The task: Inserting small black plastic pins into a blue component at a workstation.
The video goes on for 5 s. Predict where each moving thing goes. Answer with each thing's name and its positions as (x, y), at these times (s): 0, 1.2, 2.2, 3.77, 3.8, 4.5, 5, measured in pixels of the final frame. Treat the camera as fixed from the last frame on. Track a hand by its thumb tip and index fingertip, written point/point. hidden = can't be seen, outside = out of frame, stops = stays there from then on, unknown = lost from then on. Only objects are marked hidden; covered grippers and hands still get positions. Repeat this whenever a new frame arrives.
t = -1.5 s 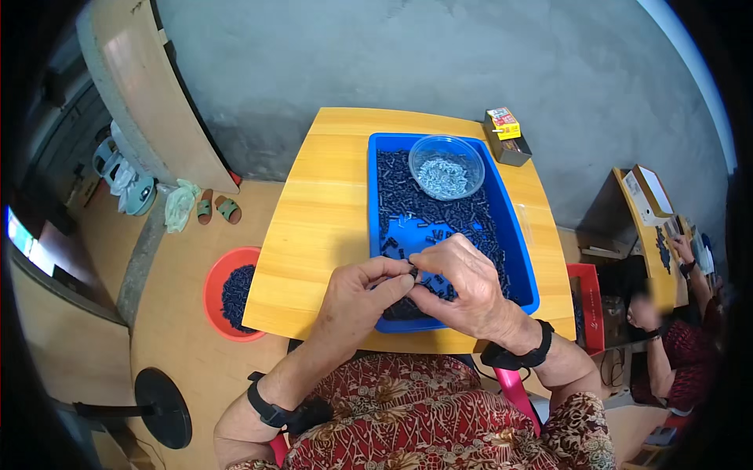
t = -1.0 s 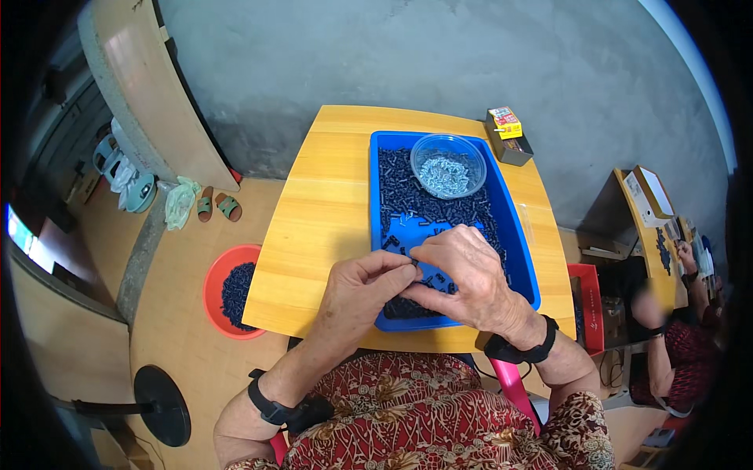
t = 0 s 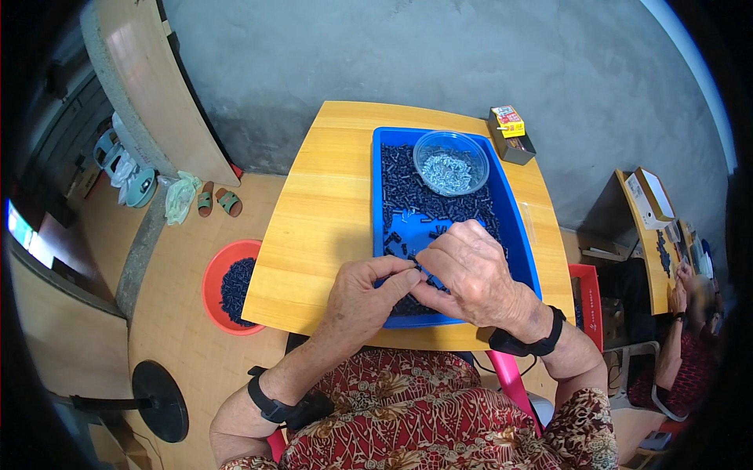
small black plastic clip assembly: (420, 269) (396, 263) (196, 266) hidden hidden hidden hidden
left hand: (416, 274)/(422, 274) (390, 268)/(399, 267) (177, 266)/(172, 264) unknown
right hand: (421, 280)/(432, 268) (397, 281)/(408, 261) (451, 260)/(453, 252) (474, 255)/(481, 250) (473, 255)/(480, 250) stops

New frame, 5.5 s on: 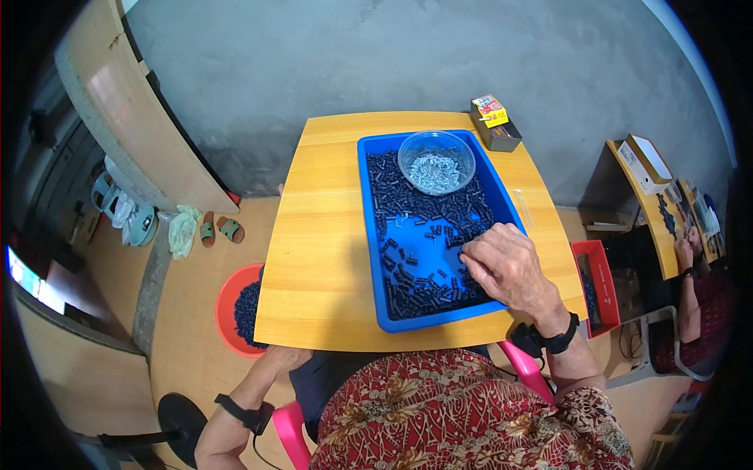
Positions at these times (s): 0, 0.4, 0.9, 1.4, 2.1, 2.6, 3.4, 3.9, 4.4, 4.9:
left hand: (315, 342)/(318, 325) (259, 349)/(256, 337) (277, 312)/(279, 297) (378, 282)/(382, 274) (391, 261)/(394, 257) (394, 259)/(399, 252) (388, 258)/(399, 257) stops
right hand: (469, 259)/(474, 254) (496, 239)/(504, 235) (443, 220)/(438, 214) (430, 231)/(428, 229) (440, 240)/(434, 233) (413, 251)/(410, 245) (404, 267)/(404, 255) stops

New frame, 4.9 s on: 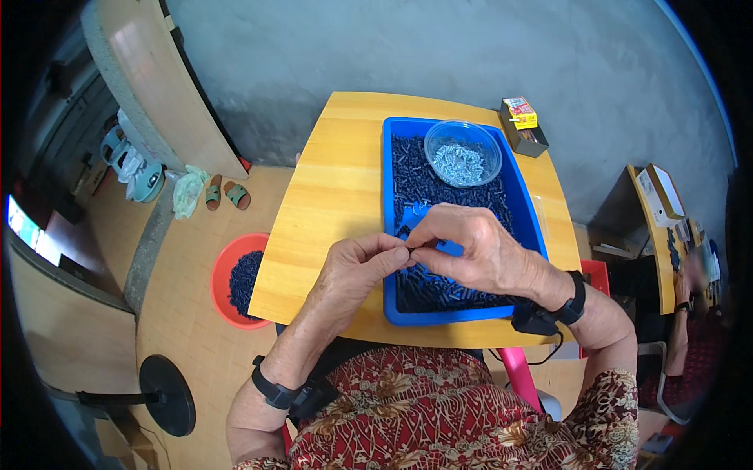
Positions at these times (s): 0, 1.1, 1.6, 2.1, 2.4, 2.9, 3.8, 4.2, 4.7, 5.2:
small black plastic clip assembly: (408, 249) (412, 252) (409, 236) (407, 232) (409, 239) stops
left hand: (405, 253)/(412, 249) (409, 259)/(410, 255) (404, 244)/(410, 237) (405, 241)/(411, 234) (407, 247)/(411, 237) (400, 239)/(404, 233) (390, 234)/(395, 224) (392, 235)/(395, 221) (397, 241)/(399, 234) (397, 241)/(405, 242)
right hand: (423, 258)/(422, 250) (444, 239)/(441, 229) (434, 251)/(430, 239) (416, 245)/(412, 226) (421, 240)/(422, 232) (446, 243)/(445, 238) (408, 253)/(407, 233) (409, 251)/(407, 231) (415, 249)/(413, 228) (417, 253)/(413, 239)

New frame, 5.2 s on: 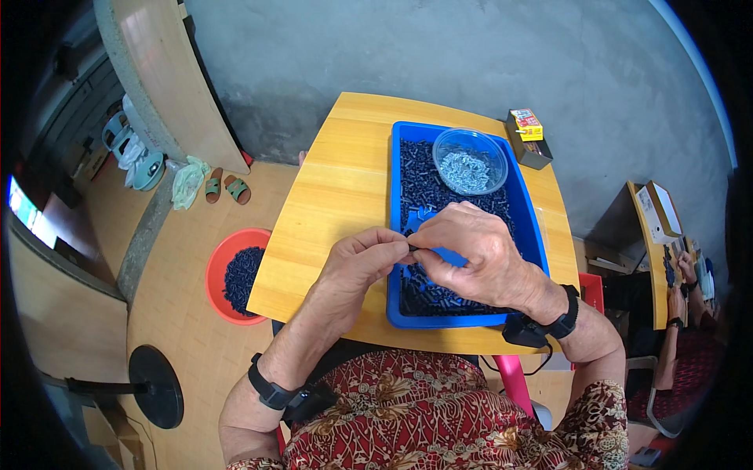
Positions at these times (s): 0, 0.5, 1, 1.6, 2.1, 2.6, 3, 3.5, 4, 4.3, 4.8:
small black plastic clip assembly: (412, 247) (416, 249) (417, 251) (416, 252) (417, 251) (428, 236) (428, 231) (426, 241) (423, 242) (423, 244) (425, 248)
left hand: (404, 245)/(411, 246) (405, 250)/(413, 248) (404, 249)/(416, 245) (410, 250)/(413, 244) (406, 249)/(413, 244) (420, 234)/(426, 227) (419, 229)/(425, 223) (418, 244)/(421, 241) stops
right hand: (424, 258)/(421, 244) (422, 262)/(422, 246) (420, 264)/(420, 244) (421, 261)/(420, 242) (425, 262)/(423, 239) (438, 247)/(438, 231) (438, 243)/(440, 226) (470, 245)/(469, 237) (472, 250)/(465, 239) (468, 253)/(459, 243) (465, 256)/(458, 249)

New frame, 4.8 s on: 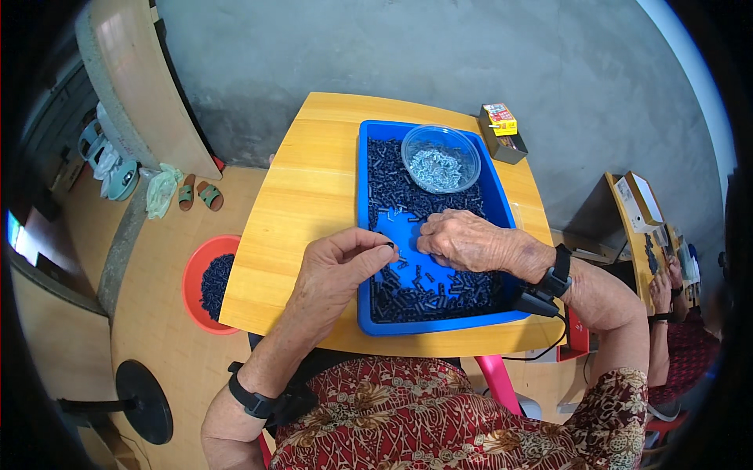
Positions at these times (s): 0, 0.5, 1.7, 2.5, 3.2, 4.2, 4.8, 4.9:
small black plastic clip assembly: (394, 251) (397, 255) (398, 262) (396, 263) (401, 261) (402, 253) (409, 259) (407, 259)
right hand: (439, 257)/(432, 250) (431, 249)/(423, 244) (413, 263)/(411, 259) (399, 276)/(400, 260) (409, 270)/(410, 257) (408, 261)/(413, 245) (413, 270)/(418, 253) (415, 271)/(418, 256)

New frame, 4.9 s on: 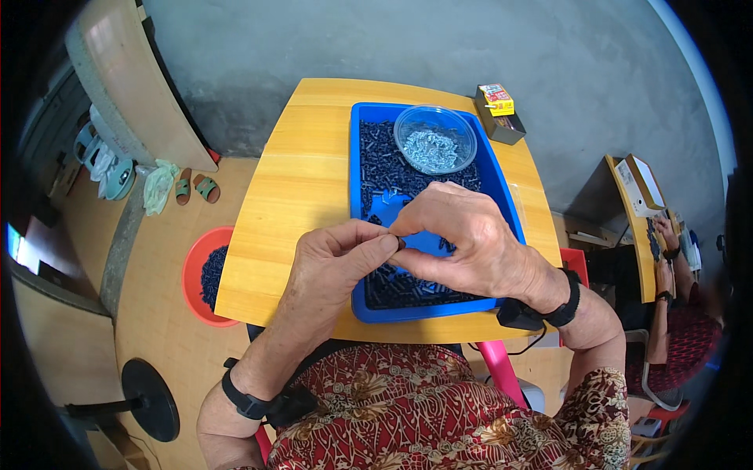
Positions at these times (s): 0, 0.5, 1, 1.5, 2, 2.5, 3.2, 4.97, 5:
small black plastic clip assembly: (400, 242) (399, 237) (387, 230) (392, 237) (394, 235) (388, 233) (378, 226) (414, 228) (408, 229)
left hand: (391, 242)/(399, 236) (392, 237)/(400, 231) (387, 239)/(390, 233) (387, 245)/(389, 239) (390, 240)/(393, 238) (384, 242)/(387, 229) (373, 233)/(374, 220) (404, 245)/(409, 233) (403, 245)/(407, 233)
right hand: (408, 254)/(411, 238) (408, 248)/(412, 232) (439, 235)/(434, 224) (450, 243)/(448, 235) (418, 257)/(421, 247) (400, 246)/(408, 242) (394, 247)/(397, 237) (427, 226)/(425, 218) (424, 227)/(422, 218)

